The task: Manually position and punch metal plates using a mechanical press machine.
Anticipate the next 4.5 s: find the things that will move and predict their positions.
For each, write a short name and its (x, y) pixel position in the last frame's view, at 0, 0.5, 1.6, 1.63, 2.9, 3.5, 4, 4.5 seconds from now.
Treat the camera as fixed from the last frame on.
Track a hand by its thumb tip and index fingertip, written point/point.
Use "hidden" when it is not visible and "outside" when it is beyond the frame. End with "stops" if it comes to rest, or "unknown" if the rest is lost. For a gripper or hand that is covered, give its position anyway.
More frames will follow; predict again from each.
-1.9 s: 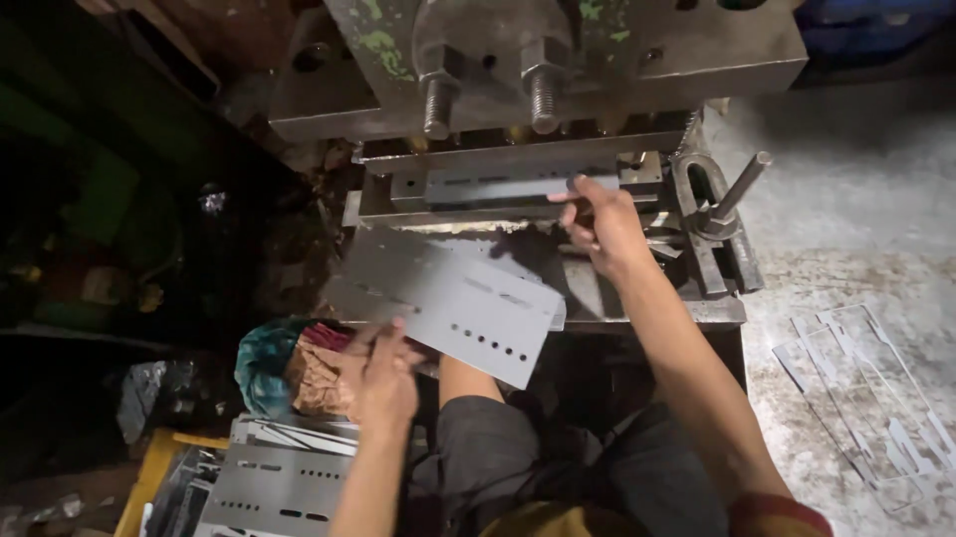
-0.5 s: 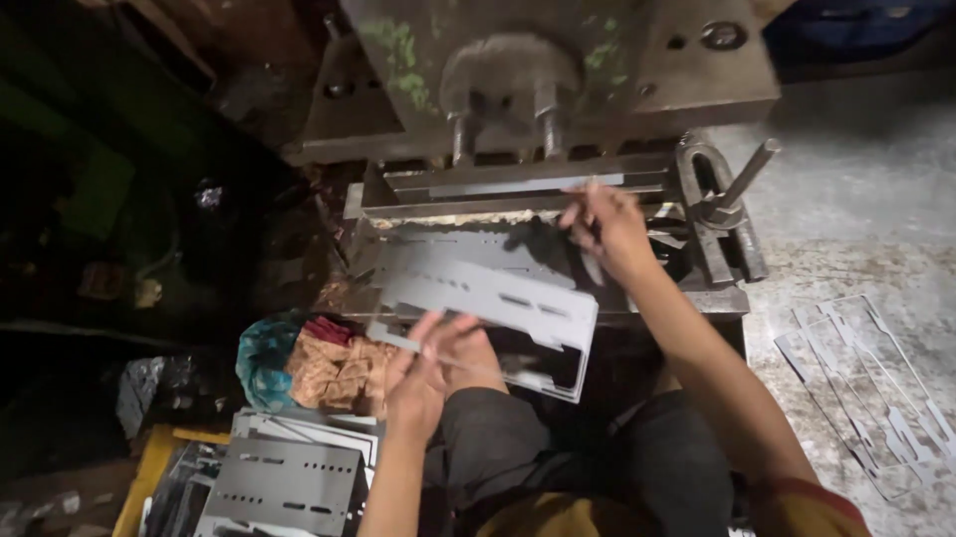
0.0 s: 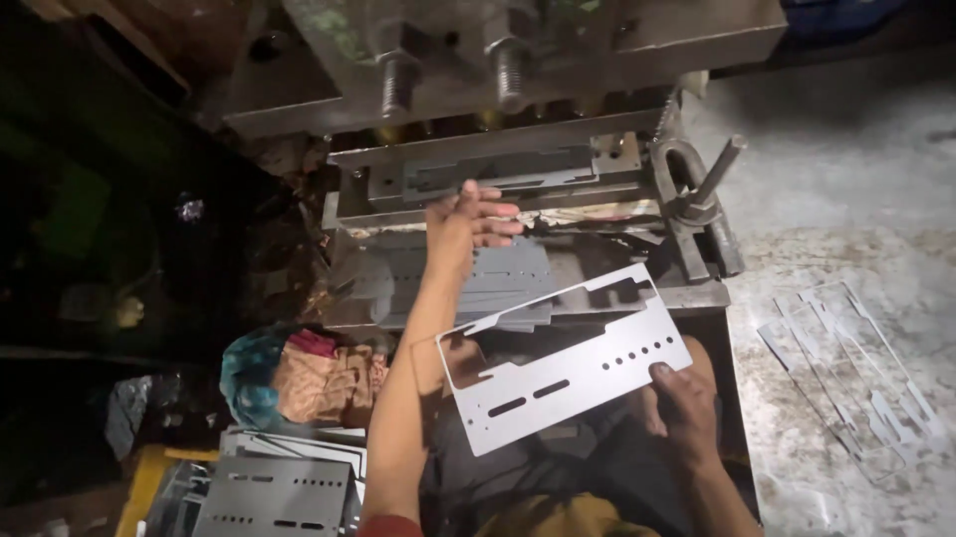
gray slotted metal plate: (500, 170) (856, 354) (856, 354) (856, 354) hidden hidden hidden hidden
gray slotted metal plate: (563, 359) (578, 376) (494, 181) (494, 181) (494, 181) hidden hidden hidden
gray slotted metal plate: (471, 276) (471, 276) (471, 276) (471, 276) (401, 279) (501, 164) stops
left hand: (468, 175)/(495, 191) (538, 340)/(574, 330) (480, 285)/(478, 250) (479, 285)/(477, 251) (369, 330)/(372, 324) (473, 176)/(492, 194) (489, 291)/(493, 259) (438, 321)/(452, 278)
right hand: (661, 362)/(645, 366) (652, 322)/(633, 341) (884, 457)/(880, 435) (862, 453)/(856, 431) (861, 432)/(847, 420) (686, 379)/(682, 365) (668, 372)/(661, 359) (665, 366)/(657, 354)

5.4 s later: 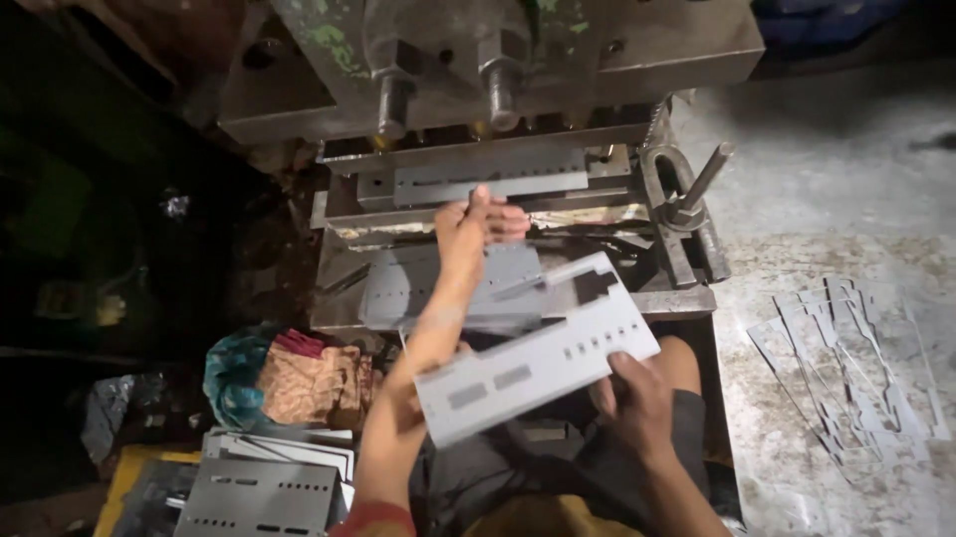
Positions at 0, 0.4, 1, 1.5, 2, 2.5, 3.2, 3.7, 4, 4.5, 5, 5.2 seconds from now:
gray slotted metal plate: (530, 351) (597, 392) (439, 271) (449, 234) (493, 172) (500, 168) (519, 171) (752, 401) (874, 348) hidden hidden hidden
gray slotted metal plate: (490, 176) (490, 171) (503, 171) (464, 179) (624, 303) (579, 401) (461, 274) (513, 165) (510, 164) (510, 164) (715, 376) (877, 346)
gray slotted metal plate: (448, 280) (448, 280) (448, 280) (448, 280) (448, 280) (448, 280) (448, 280) (448, 280) (491, 265) (403, 304) (510, 160) (504, 166)
left hand: (482, 183)/(507, 199) (564, 339)/(599, 333) (400, 311)/(398, 277) (407, 272)/(402, 243) (444, 195)/(466, 189) (575, 339)/(605, 331) (424, 302)/(422, 266) (498, 191)/(511, 214) (493, 320)/(498, 261) (366, 340)/(375, 329) (499, 178)/(521, 194) (528, 243)/(520, 219)
right hand: (625, 353)/(606, 380) (662, 338)/(643, 334) (562, 168)/(546, 187) (572, 206)/(563, 221) (743, 347)/(717, 371) (692, 359)/(671, 373) (596, 179)/(577, 195) (885, 460)/(881, 441) (849, 430)/(834, 412) (563, 202)/(558, 189) (824, 412)/(828, 396) outside/(926, 437)

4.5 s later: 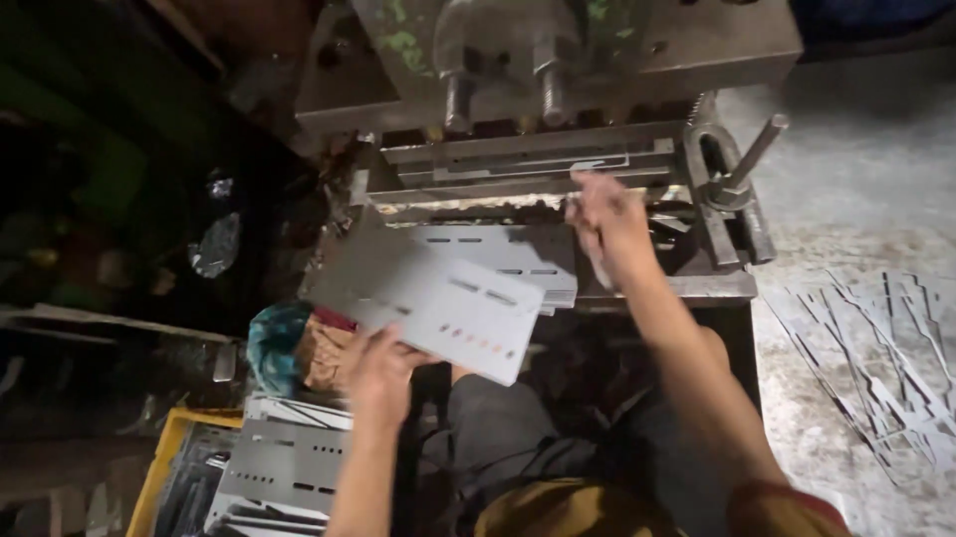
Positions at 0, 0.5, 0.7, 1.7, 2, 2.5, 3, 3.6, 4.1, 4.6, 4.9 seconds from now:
gray slotted metal plate: (533, 163) (732, 388) (907, 367) hidden hidden hidden hidden hidden hidden hidden hidden
gray slotted metal plate: (426, 298) (534, 166) (529, 171) (592, 369) (640, 386) (629, 372) (592, 409) (520, 319) (525, 175) (534, 171) (534, 171)
gray slotted metal plate: (490, 257) (490, 257) (490, 257) (490, 257) (495, 264) (485, 214) (525, 179) (525, 179) (559, 319) (607, 395) (557, 365)
left hand: (388, 333)/(397, 323) (523, 182)/(544, 199) (549, 246)/(542, 223) (501, 324)/(511, 240) (496, 285)/(509, 242) (463, 248)/(468, 245) (572, 267)/(594, 289) (481, 341)/(486, 305) (488, 191)/(507, 188) (567, 325)/(603, 336) (501, 355)/(521, 328)
right hand: (585, 208)/(581, 195) (844, 430)/(849, 415) outside/(955, 464) (682, 381)/(662, 402) (713, 428)/(699, 452) (715, 402)/(688, 417) (687, 397)/(663, 402) (600, 220)/(580, 220) (653, 331)/(632, 358) (675, 339)/(657, 353) (591, 218)/(579, 219)

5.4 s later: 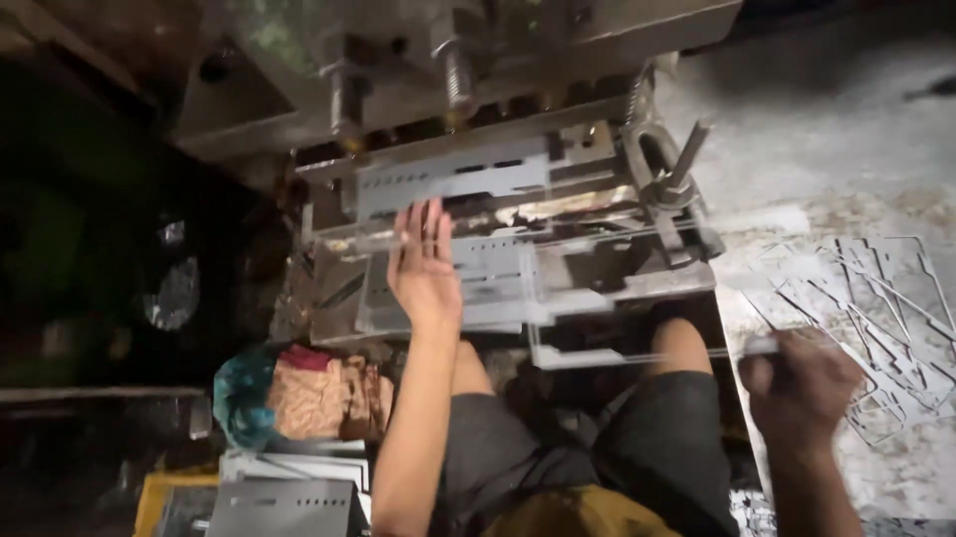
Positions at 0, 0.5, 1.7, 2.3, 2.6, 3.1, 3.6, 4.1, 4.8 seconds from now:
gray slotted metal plate: (657, 291) (851, 317) hidden hidden hidden hidden hidden hidden hidden
gray slotted metal plate: (453, 191) (466, 175) (466, 185) (726, 326) hidden hidden hidden hidden hidden
gray slotted metal plate: (448, 283) (448, 283) (396, 335) (457, 184) (451, 174) (451, 174) (455, 177) (585, 265) (613, 388)
gray slotted metal plate: hidden hidden (434, 273) (434, 273) (434, 273) (425, 277) (409, 315) (454, 184) (465, 170)
left hand: (405, 232)/(417, 207) (434, 190)/(464, 212) (403, 369)/(397, 353) (444, 194)/(467, 209) (485, 244)/(485, 229) (423, 263)/(442, 226) (381, 343)/(375, 333) (436, 207)/(450, 208) (570, 358)/(603, 331)
right hand: (759, 340)/(774, 345) (857, 397)/(870, 392) (531, 186)/(512, 199) (833, 407)/(801, 412) (934, 410)/(852, 393) (674, 355)/(654, 358) (533, 172)/(515, 188) (687, 335)/(652, 354) (673, 316)/(648, 320)

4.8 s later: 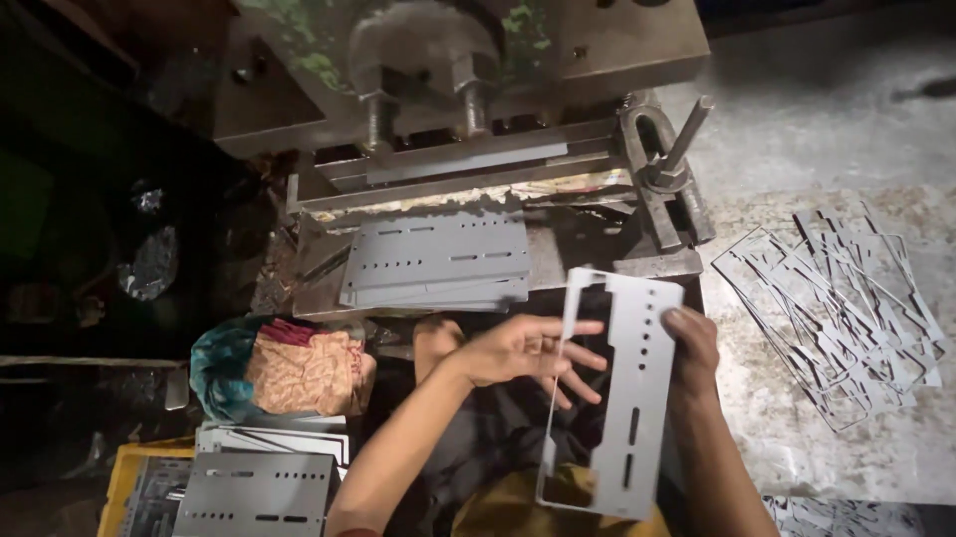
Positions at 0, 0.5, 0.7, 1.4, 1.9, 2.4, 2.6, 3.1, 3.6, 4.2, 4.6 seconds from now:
gray slotted metal plate: (609, 392) (422, 275) (442, 174) (471, 159) (471, 159) (578, 300) (786, 347) hidden hidden hidden hidden
gray slotted metal plate: (468, 161) (474, 160) (489, 217) (543, 379) (414, 308) (469, 165) (470, 159) (469, 171) (477, 158) (734, 318) hidden
gray slotted metal plate: (438, 255) (438, 255) (438, 255) (438, 255) (438, 255) (438, 255) (438, 255) (438, 255) (410, 297) (461, 161) (479, 149)
left hand: (566, 359)/(601, 332) (405, 316)/(391, 277) (423, 215)/(429, 199) (499, 346)/(534, 324) (378, 342)/(375, 303) (448, 190)/(456, 173) (461, 170)/(481, 187) (458, 284)/(470, 239) (382, 338)/(372, 318) (452, 179)/(469, 188) (470, 273)/(482, 230)
right hand: (669, 317)/(645, 321) (557, 153)/(535, 169) (600, 233)/(583, 261) (598, 291)/(590, 317) (543, 210)/(529, 210) (674, 333)/(679, 334) (867, 420)/(849, 408) (686, 351)/(656, 340) (544, 159)/(520, 174) (854, 401)/(833, 410) (769, 364)/(742, 353)

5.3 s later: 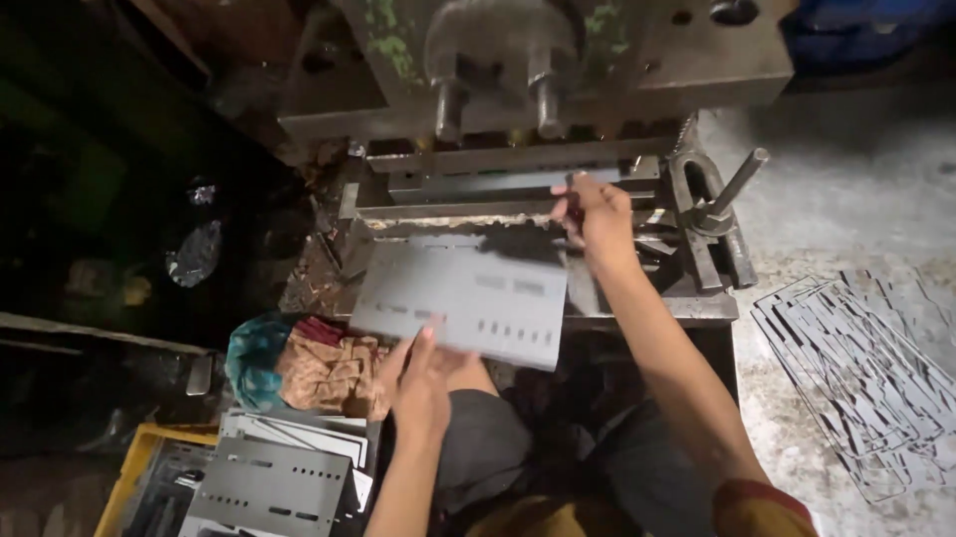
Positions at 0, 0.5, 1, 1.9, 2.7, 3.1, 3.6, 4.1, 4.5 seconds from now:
gray slotted metal plate: (520, 179) (583, 369) (624, 419) (465, 246) (513, 174) (513, 174) (657, 334) (877, 342) hidden
gray slotted metal plate: (460, 304) (506, 172) (506, 172) (528, 195) (615, 406) (491, 318) (515, 167) (510, 182) (510, 182)
left hand: (427, 332)/(437, 321) (489, 195)/(514, 211) (572, 366)/(598, 342) (415, 272)/(427, 237) (563, 370)/(599, 349) (450, 334)/(450, 297) (490, 178)/(511, 186) (495, 289)/(507, 250) (510, 305)/(505, 253)
right hand: (579, 184)/(562, 204) (683, 382)/(652, 397) (655, 335)/(632, 347) (622, 226)/(601, 265) (654, 313)/(635, 320) (581, 205)/(567, 201) (752, 398)/(775, 393) (804, 420)/(814, 402) (656, 357)/(654, 338)

